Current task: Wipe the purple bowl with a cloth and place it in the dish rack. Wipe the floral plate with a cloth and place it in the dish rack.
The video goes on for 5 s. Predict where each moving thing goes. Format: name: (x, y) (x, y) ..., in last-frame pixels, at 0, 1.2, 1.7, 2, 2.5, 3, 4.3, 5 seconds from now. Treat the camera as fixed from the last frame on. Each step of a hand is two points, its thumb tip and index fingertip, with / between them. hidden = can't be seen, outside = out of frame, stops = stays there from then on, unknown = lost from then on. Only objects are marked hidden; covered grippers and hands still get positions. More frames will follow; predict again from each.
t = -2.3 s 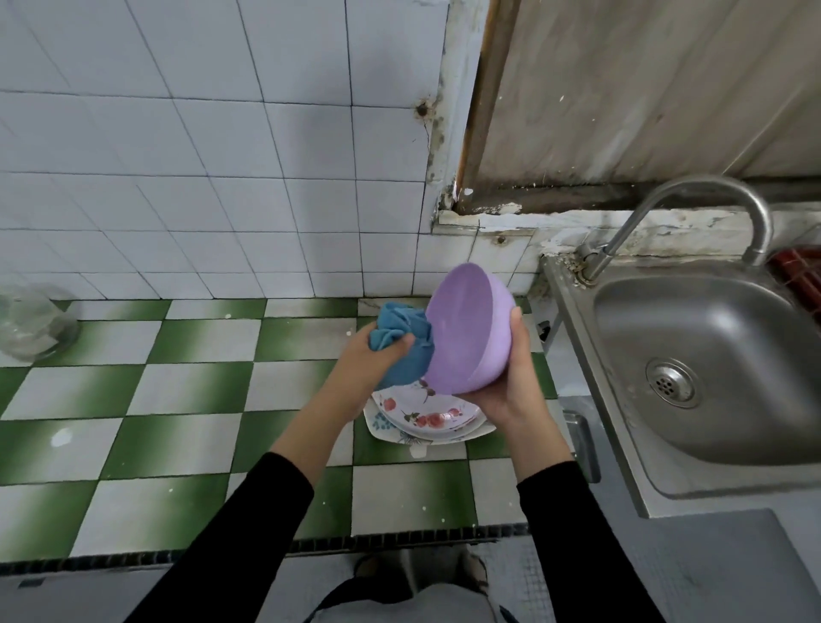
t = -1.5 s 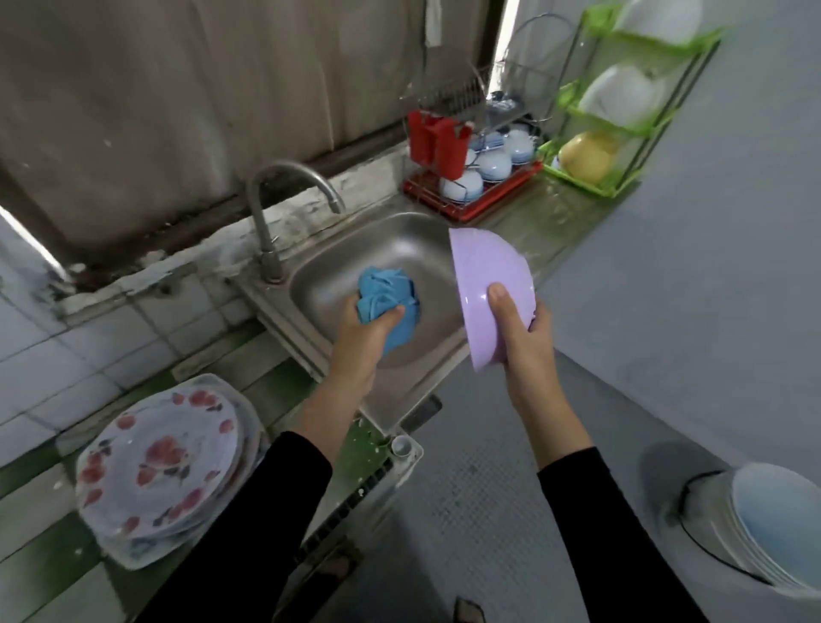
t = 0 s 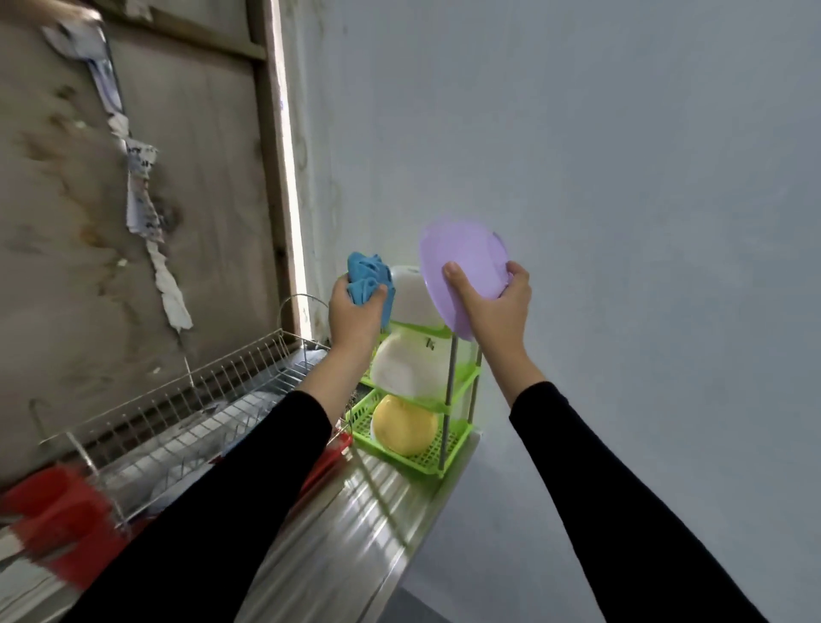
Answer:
purple plastic bowl: (464, 272) (403, 296) (403, 296) hidden hidden hidden hidden hidden
blue cloth: (369, 281) (306, 364) outside outside hidden hidden hidden hidden
left hand: (383, 283)/(369, 277) (321, 369)/(305, 360) outside outside unknown
right hand: (447, 266)/(504, 261) (359, 340)/(361, 325) (233, 610)/(238, 586) outside unknown

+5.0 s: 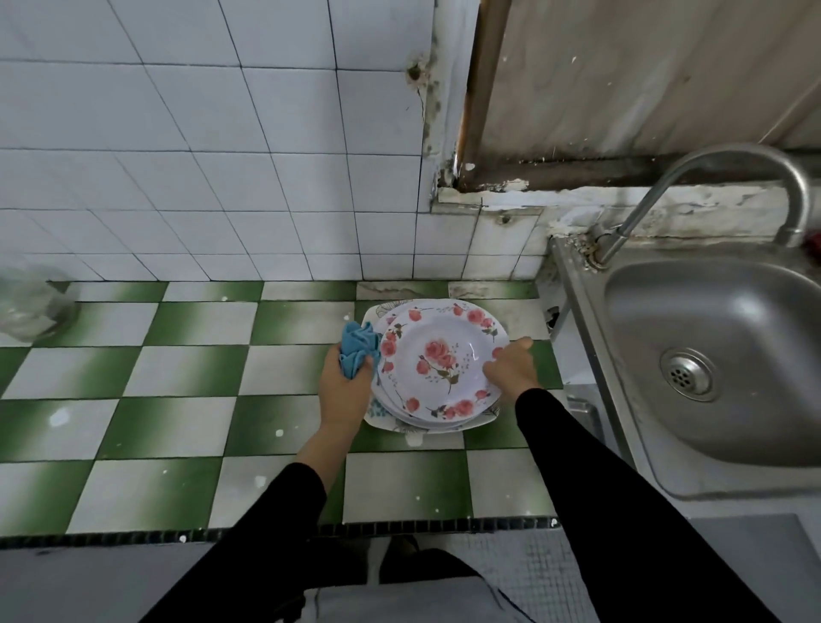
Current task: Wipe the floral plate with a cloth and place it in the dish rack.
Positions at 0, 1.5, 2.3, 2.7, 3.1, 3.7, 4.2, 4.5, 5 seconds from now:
blue cloth: (358, 347) (370, 365) (397, 348) (483, 344) (447, 365) (472, 336) (386, 296) (466, 329) (459, 302)
deep white plate with red roses: (439, 358) (472, 367) (452, 346) (435, 339) (457, 336) (430, 339) (433, 349) (412, 344) (408, 340)
left hand: (370, 353)/(359, 346) (379, 363)/(370, 364) (406, 350)/(406, 352) (489, 372)/(469, 320) (454, 394)/(442, 345) (485, 363)/(476, 311) (407, 304)/(410, 286) (432, 337)/(407, 293) (454, 341)/(436, 303)
right hand: (493, 368)/(513, 350) (505, 337)/(496, 345) (508, 324)/(475, 316) (517, 329)/(468, 317) (522, 313)/(481, 301) (510, 312)/(456, 310) (514, 310)/(452, 295) (499, 312)/(450, 302) (491, 306)/(449, 295)

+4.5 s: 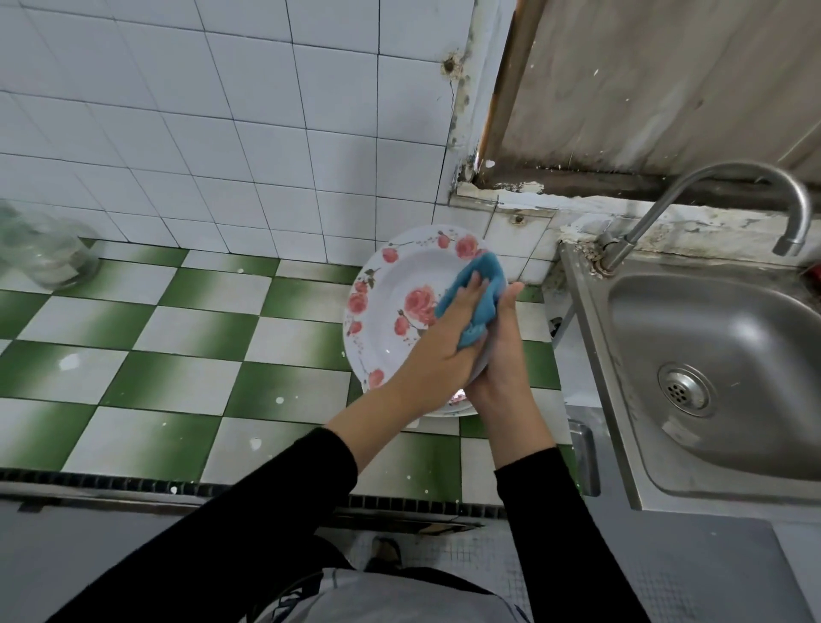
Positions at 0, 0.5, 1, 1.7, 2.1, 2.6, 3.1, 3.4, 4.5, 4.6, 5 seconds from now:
blue cloth: (476, 293) (469, 279) (457, 256) (470, 269) (443, 332) (470, 249) (437, 236) (411, 240) (425, 258) (432, 303) (493, 298)
deep white plate with red roses: (422, 310) (419, 304) (417, 295) (428, 289) (473, 291) (429, 292) (425, 306) (425, 302) (467, 295) (485, 295) (441, 305)
left hand: (443, 296)/(423, 257) (461, 315)/(448, 279) (474, 292)/(461, 237) (495, 303)/(482, 248) (446, 367)/(460, 319) (511, 278)/(484, 229) (462, 257)/(434, 216) (429, 275)/(416, 224) (429, 298)/(438, 243) (432, 341)/(447, 290) (510, 332)/(506, 270)
right hand: (508, 285)/(461, 276) (501, 275)/(461, 269) (506, 262)/(462, 257) (522, 275)/(466, 265) (565, 275)/(505, 260) (514, 283)/(471, 268) (502, 274)/(459, 270) (499, 274)/(467, 274) (572, 289)/(512, 263) (581, 289)/(522, 264) (544, 290)/(486, 274)

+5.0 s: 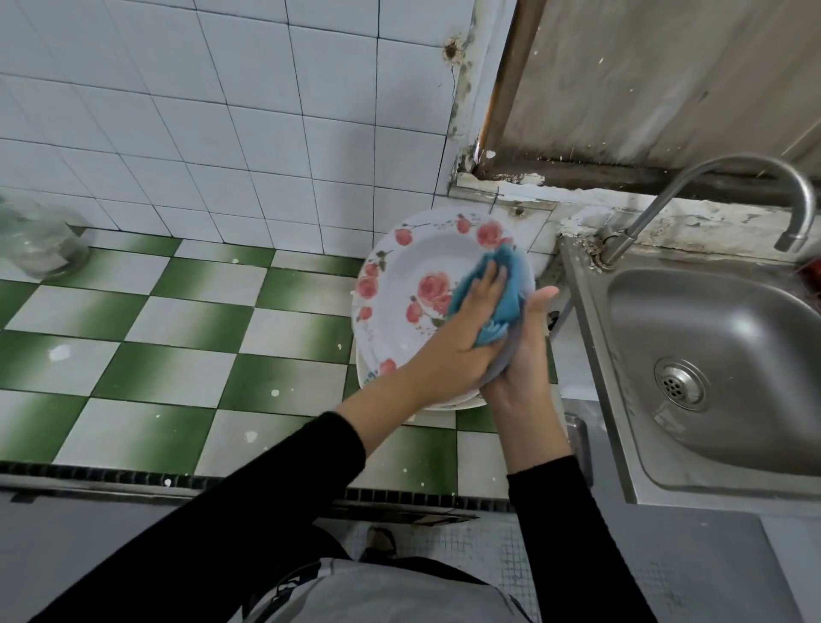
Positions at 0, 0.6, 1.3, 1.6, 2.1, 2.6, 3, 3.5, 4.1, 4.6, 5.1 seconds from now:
blue cloth: (494, 292) (466, 354) (470, 362) (478, 353) (380, 286) (330, 308) (454, 271) (445, 258) (392, 236) (469, 326) (456, 271)
deep white plate with red roses: (440, 298) (478, 303) (486, 301) (475, 298) (464, 279) (455, 302) (440, 305) (443, 314) (452, 294) (451, 298) (441, 315)
left hand: (510, 327)/(507, 264) (468, 379)/(484, 336) (470, 392)/(492, 342) (464, 384)/(504, 333) (414, 297)/(403, 271) (336, 297)/(339, 292) (469, 299)/(468, 246) (457, 290)/(461, 239) (400, 239)/(403, 229) (468, 368)/(488, 319) (467, 302)/(479, 257)
right hand: (546, 285)/(487, 267) (568, 279)/(511, 272) (570, 275)/(511, 274) (578, 289)/(528, 275) (547, 324)/(523, 326) (547, 303)/(515, 291) (488, 279)/(461, 273) (499, 278)/(468, 273) (539, 290)/(506, 276) (532, 289)/(488, 280) (505, 276)/(463, 273)

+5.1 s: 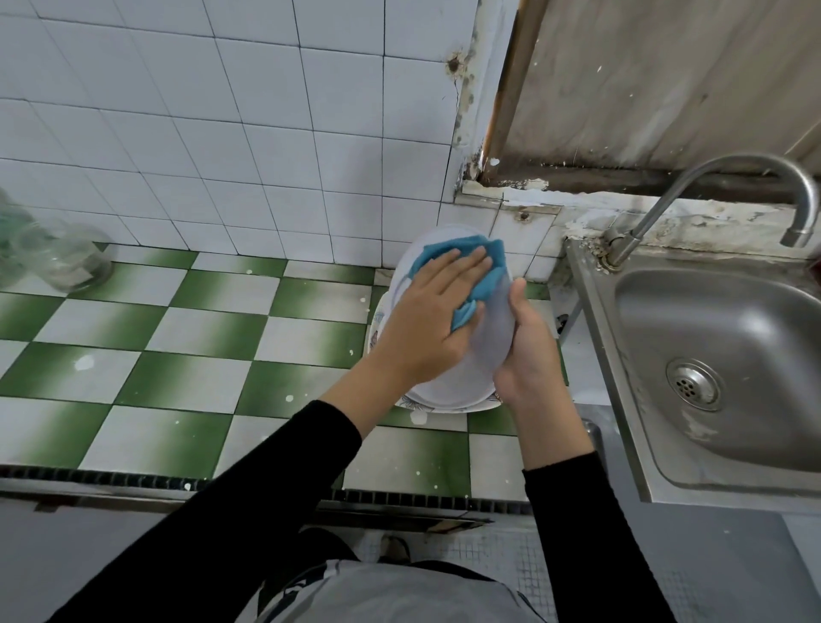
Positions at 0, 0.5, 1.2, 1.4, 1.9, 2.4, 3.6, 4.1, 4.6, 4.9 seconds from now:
blue cloth: (463, 274) (410, 294) (414, 293) (357, 279) (346, 307) (451, 310) (484, 329) (406, 335) (399, 322) (497, 342)
deep white plate with red roses: (450, 316) (482, 296) (453, 282) (425, 281) (447, 309) (420, 315) (437, 320) (469, 317) (509, 337) (623, 403)
left hand: (475, 303)/(485, 259) (427, 304)/(419, 269) (422, 314)/(419, 275) (386, 286)/(378, 272) (357, 290)/(364, 288) (474, 332)/(463, 287) (499, 355)/(502, 303) (415, 364)/(418, 319) (396, 303)/(404, 304) (515, 349)/(512, 332)
right hand: (511, 277)/(470, 276) (552, 293)/(518, 279) (528, 289)/(501, 291) (516, 307)/(504, 321) (541, 316)/(500, 303) (513, 297)/(459, 289) (528, 296)/(476, 297) (556, 292)/(507, 282) (553, 344)/(560, 322) (687, 428)/(706, 402)

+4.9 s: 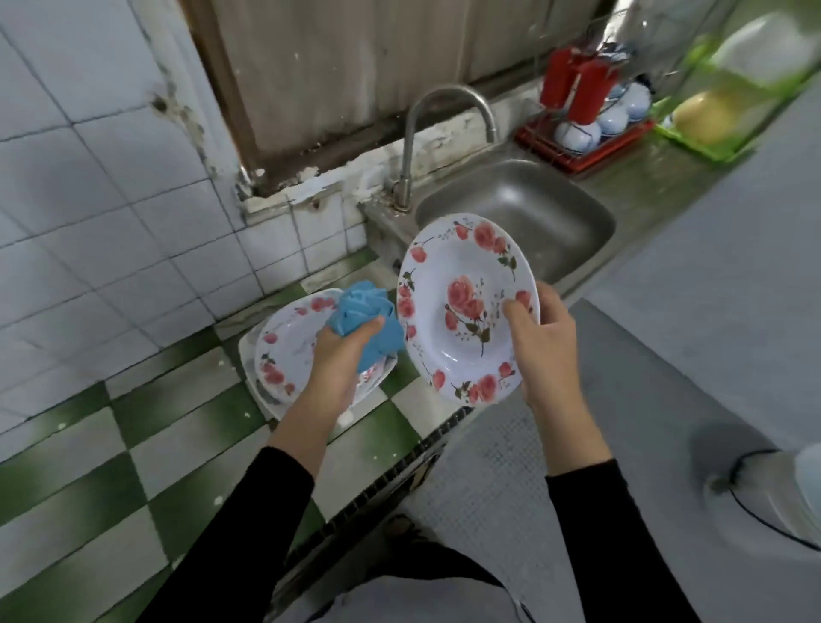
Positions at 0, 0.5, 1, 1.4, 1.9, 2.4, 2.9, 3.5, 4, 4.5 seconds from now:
blue cloth: (367, 321) (614, 324) outside (809, 160) (745, 5) outside outside (708, 1) (692, 125) (650, 317)
deep white plate with red roses: (467, 308) (753, 385) outside outside outside outside outside outside outside hidden
left hand: (382, 318)/(372, 307) (630, 333)/(622, 321) outside (818, 169)/(816, 164) (753, 19)/(751, 3) outside (675, 2)/outside (707, 12)/outside (697, 130)/(688, 121) (661, 320)/(643, 318)
right hand: (505, 298)/(504, 278) (818, 388)/outside outside outside outside outside outside outside (675, 135)/(659, 128) (624, 277)/(604, 277)

